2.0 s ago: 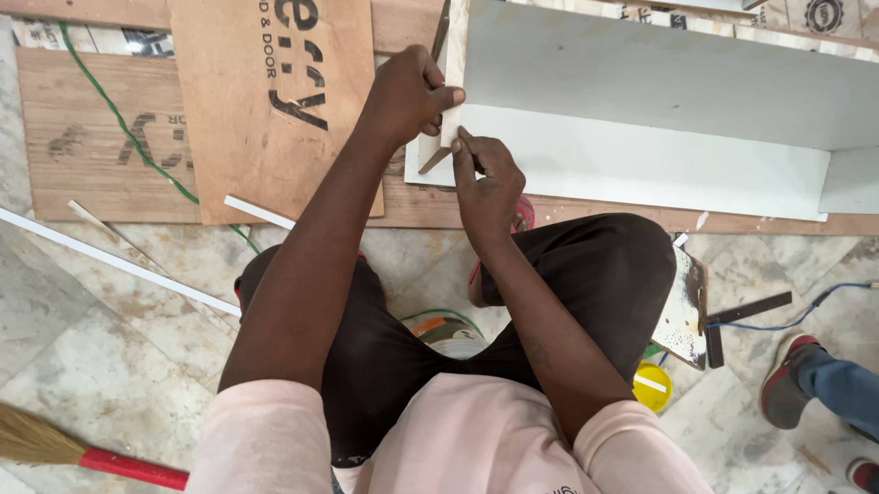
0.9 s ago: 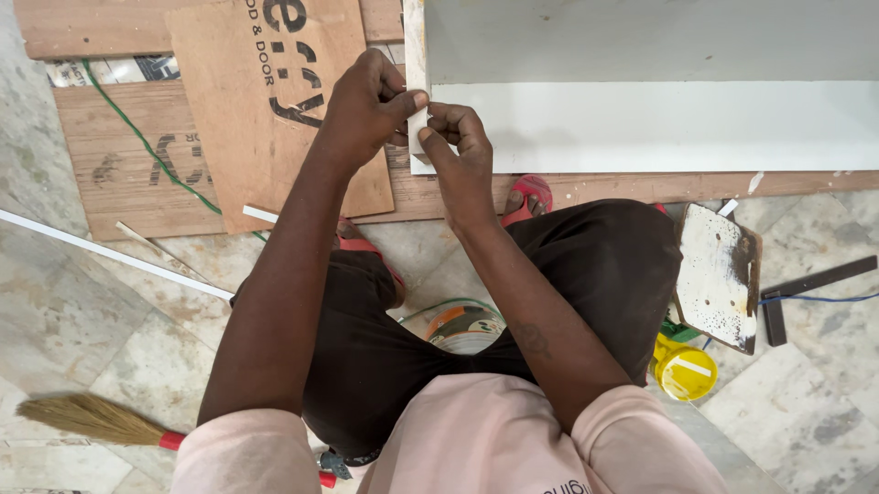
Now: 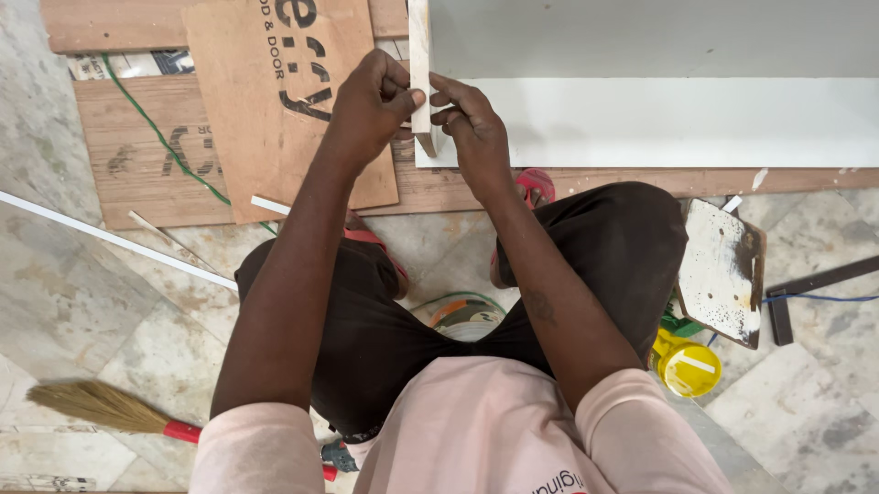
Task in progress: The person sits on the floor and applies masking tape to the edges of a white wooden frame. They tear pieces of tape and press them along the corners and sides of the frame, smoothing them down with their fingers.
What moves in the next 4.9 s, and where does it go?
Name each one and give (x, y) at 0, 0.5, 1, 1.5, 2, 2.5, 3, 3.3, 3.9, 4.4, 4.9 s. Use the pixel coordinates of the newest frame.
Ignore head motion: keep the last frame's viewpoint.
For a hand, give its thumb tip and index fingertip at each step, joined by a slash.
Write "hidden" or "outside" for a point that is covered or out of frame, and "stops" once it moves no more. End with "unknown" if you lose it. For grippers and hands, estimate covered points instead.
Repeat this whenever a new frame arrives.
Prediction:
left hand: (422, 92)/(403, 85) (414, 84)/(397, 76) (414, 82)/(398, 75) (420, 82)/(405, 72) (441, 79)/(426, 74) (447, 80)/(431, 75) (453, 87)/(434, 81) (450, 85)/(431, 80) (431, 111)/(411, 68) (433, 115)/(413, 58) (435, 115)/(416, 61)
right hand: (454, 119)/(434, 76) (455, 138)/(427, 104) (457, 146)/(429, 121) (427, 186)/(436, 125) (405, 178)/(447, 125) (403, 169)/(448, 123) (394, 169)/(444, 125) (406, 187)/(450, 133) (462, 99)/(432, 60) (458, 66)/(430, 34) (465, 55)/(441, 20)

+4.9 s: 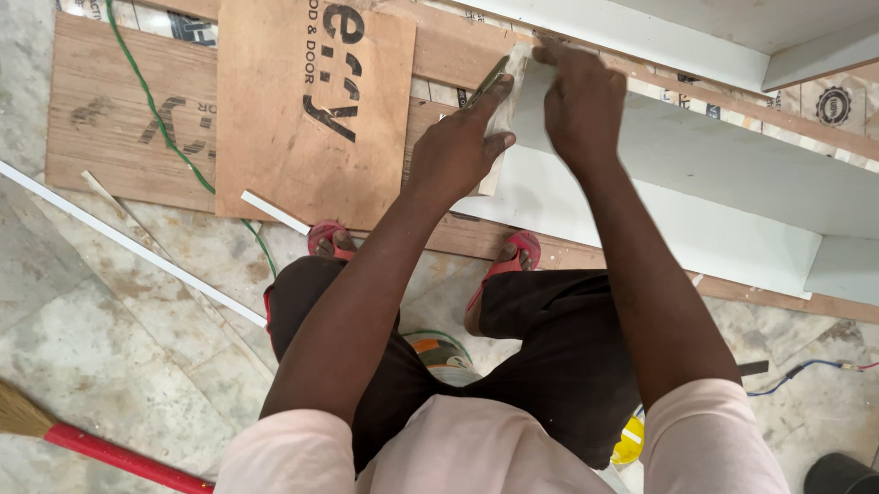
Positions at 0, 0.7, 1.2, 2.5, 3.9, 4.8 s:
left hand: (514, 139)/(506, 76) (518, 138)/(511, 71) (497, 118)/(503, 71) (492, 131)/(467, 54) (453, 71)/(441, 60) (436, 61)/(424, 71)
right hand: (556, 85)/(544, 43) (526, 31)/(543, 22) (518, 50)/(555, 8) (494, 104)/(574, 19) (467, 117)/(561, 55) (473, 140)/(471, 146)

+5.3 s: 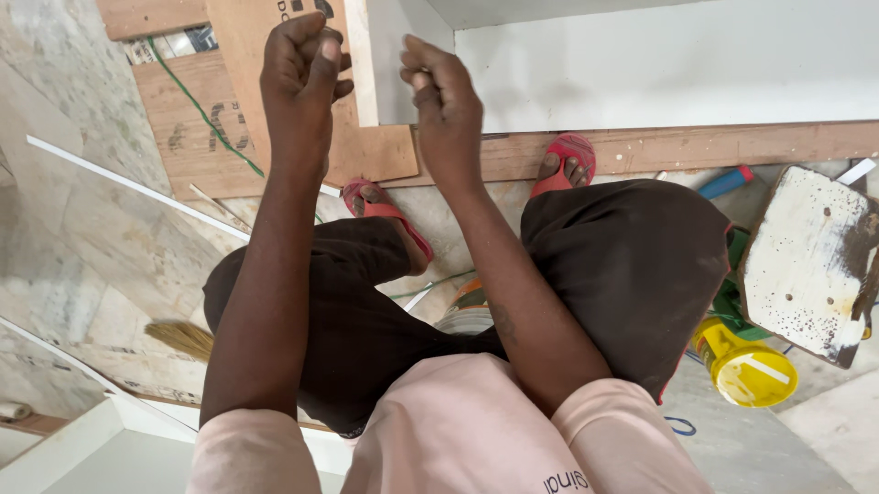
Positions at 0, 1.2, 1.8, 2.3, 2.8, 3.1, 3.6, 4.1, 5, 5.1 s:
left hand: (329, 50)/(321, 25) (361, 38)/(351, 40) (372, 54)/(351, 11) (372, 58)/(352, 15) (365, 57)/(346, 18) (362, 63)/(345, 22) (362, 66)/(343, 22) (349, 63)/(331, 30) (347, 107)/(313, 70) (389, 137)/(356, 101)
right hand: (414, 73)/(407, 51) (415, 72)/(371, 14) (370, 18)/(388, 32) (367, 24)/(377, 27) (399, 43)/(365, 2) (399, 56)/(359, 13) (401, 55)/(367, 8) (416, 121)/(369, 94) (424, 179)/(375, 139) (419, 147)/(362, 105)

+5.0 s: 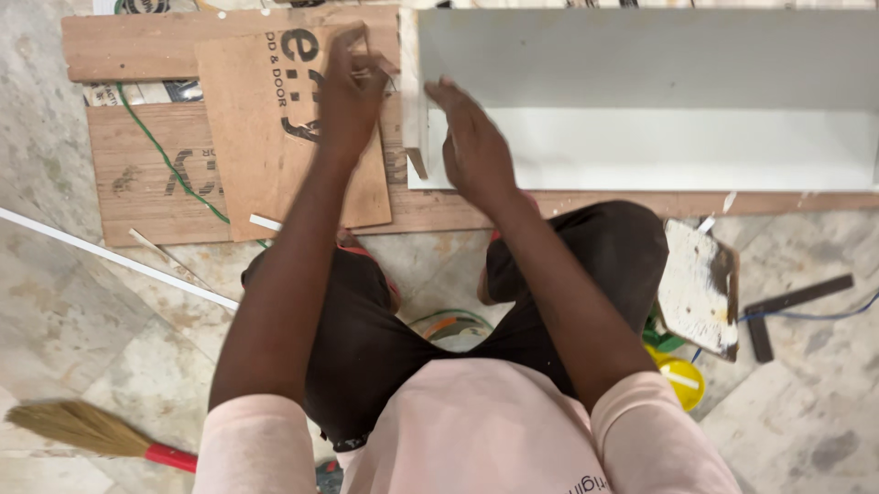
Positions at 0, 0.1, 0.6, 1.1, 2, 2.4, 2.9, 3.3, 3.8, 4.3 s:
left hand: (391, 66)/(364, 28) (417, 102)/(387, 68) (426, 115)/(404, 81) (408, 99)/(389, 61) (425, 78)/(429, 83) (425, 91)/(428, 83) (428, 97)/(429, 88) (428, 94)/(427, 86) (426, 91)/(432, 84) (437, 109)/(433, 76)
right hand: (460, 132)/(435, 86) (455, 108)/(423, 59) (469, 74)/(433, 42) (463, 61)/(457, 17) (465, 77)/(465, 31) (441, 101)/(447, 34) (439, 104)/(443, 33) (438, 98)/(437, 37) (442, 85)/(447, 35) (436, 75)/(452, 28)

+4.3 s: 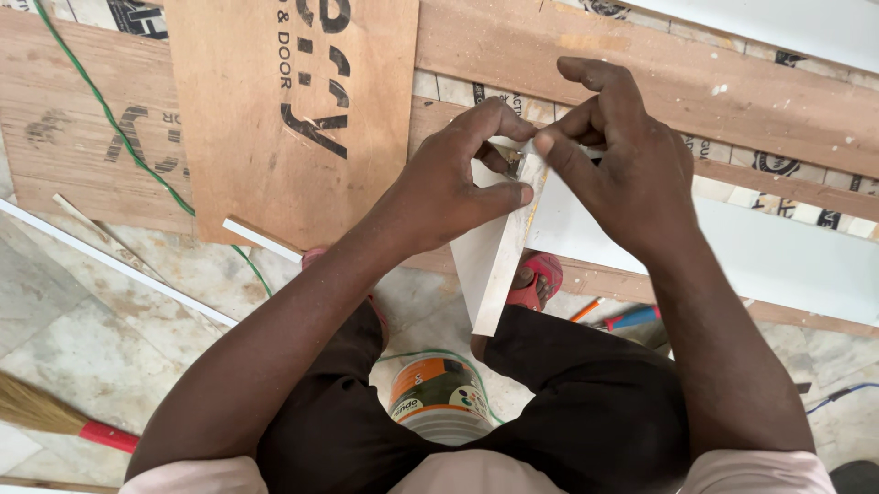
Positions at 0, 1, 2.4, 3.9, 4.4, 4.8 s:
masking tape roll: hidden hidden hidden (735, 360) (706, 316) (766, 365)
green power saw with white base plate: hidden hidden (750, 424) (766, 375) outside outside
left hand: (529, 197)/(524, 136) (524, 192)/(520, 134) (485, 116)/(478, 101) (670, 351)/(662, 349) (680, 348)/(673, 344) (684, 371)/(661, 380)
right hand: (534, 142)/(573, 68) (535, 139)/(560, 70) (403, 374)/(423, 361) (662, 301)/(655, 290) (601, 278)/(594, 269) (609, 285)/(616, 281)

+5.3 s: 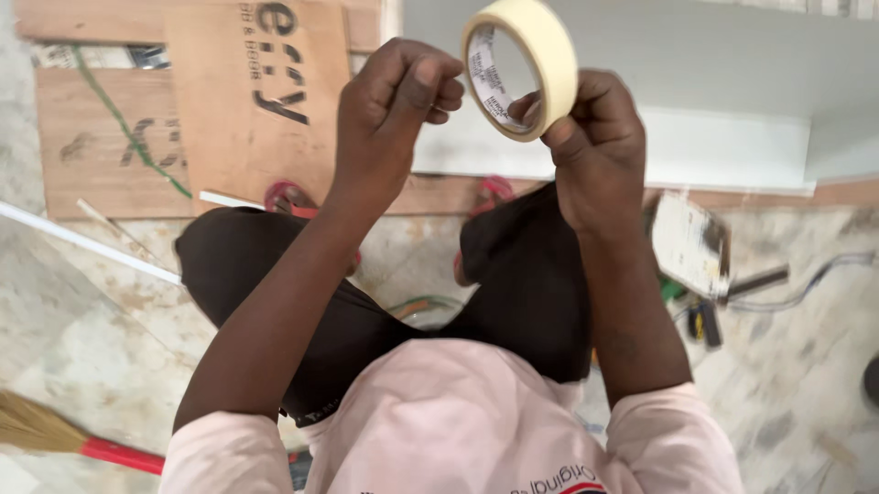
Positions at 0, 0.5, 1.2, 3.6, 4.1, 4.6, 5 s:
white wooden frame: (659, 96) (659, 96) (659, 96) (659, 96) (659, 96) (528, 156) (499, 162)
masking tape roll: (519, 69) (407, 80) (411, 66) (425, 119) (476, 147) (489, 127) (448, 157)
left hand: (432, 70)/(451, 76) (482, 144)/(472, 49) (407, 47)/(422, 46) unknown
right hand: (566, 119)/(561, 91) (516, 45)/(504, 60) (471, 128)/(509, 98) (481, 89)/(493, 79) (502, 85)/(522, 41) (545, 38)/(563, 23) (525, 61)/(522, 34)

